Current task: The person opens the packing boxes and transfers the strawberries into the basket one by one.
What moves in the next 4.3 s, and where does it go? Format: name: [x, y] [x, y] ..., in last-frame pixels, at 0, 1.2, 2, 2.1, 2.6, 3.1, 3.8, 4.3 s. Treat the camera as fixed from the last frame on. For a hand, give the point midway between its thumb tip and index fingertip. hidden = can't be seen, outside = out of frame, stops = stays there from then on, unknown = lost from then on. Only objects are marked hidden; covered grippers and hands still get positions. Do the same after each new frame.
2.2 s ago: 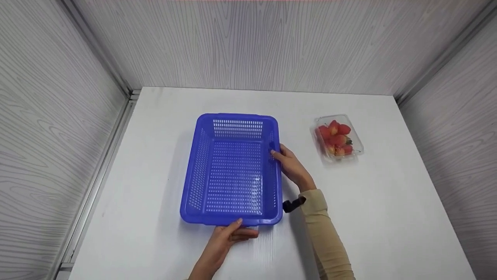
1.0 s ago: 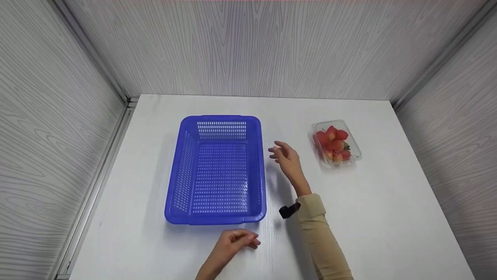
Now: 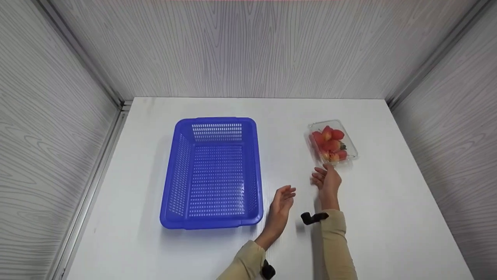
clear plastic clamshell strawberry box: [332, 143] [327, 147] [315, 158] [314, 159] [307, 167] [305, 170] [305, 163] [306, 160]
left hand: [289, 189] [289, 168] [283, 168] [283, 170] [279, 174] [283, 180] [285, 175] [285, 171]
right hand: [322, 160] [323, 165] [324, 178] [324, 179] [325, 185] [328, 185] [329, 172] [329, 171]

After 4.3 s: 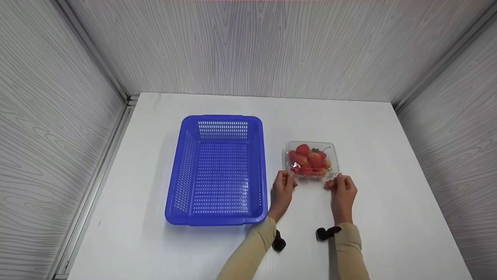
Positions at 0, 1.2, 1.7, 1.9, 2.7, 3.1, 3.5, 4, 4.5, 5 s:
left hand: [290, 171] [289, 172] [289, 171] [289, 171] [292, 171] [293, 171] [293, 172] [291, 174] [327, 183] [337, 176]
right hand: [334, 173] [318, 162] [291, 170] [289, 172] [291, 172] [292, 172] [295, 168] [293, 174] [340, 174] [340, 175]

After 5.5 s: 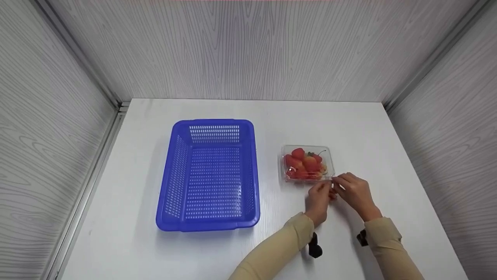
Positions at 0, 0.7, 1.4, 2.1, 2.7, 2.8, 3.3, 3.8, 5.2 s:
clear plastic clamshell strawberry box: [306, 164] [307, 163] [309, 164] [309, 166] [309, 164] [308, 164] [309, 165] [309, 168] [307, 180]
red strawberry with yellowish top: hidden hidden hidden [299, 165] [299, 165] [299, 165] [299, 166] [301, 171] [300, 183]
red strawberry: hidden hidden hidden [302, 155] [302, 155] [302, 155] [301, 156] [303, 160] [301, 171]
left hand: [329, 177] [327, 179] [329, 180] [287, 181] [291, 175] [291, 176] [290, 177] [292, 183] [290, 196]
right hand: [330, 177] [327, 181] [332, 173] [343, 157] [339, 135] [340, 134] [334, 140] [335, 148] [329, 163]

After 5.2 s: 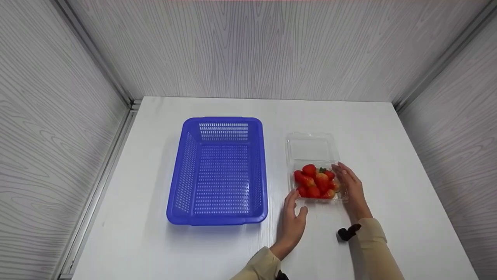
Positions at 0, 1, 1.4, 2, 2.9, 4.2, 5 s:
red strawberry with yellowish top: [308, 181] [307, 182] [307, 182] [305, 183] [305, 180] [299, 159] [249, 127]
left hand: [298, 194] [246, 186] [190, 152] [175, 149] [175, 160] stops
right hand: [337, 162] [340, 166] [323, 168] [298, 181] [302, 177] [296, 157] [247, 125]

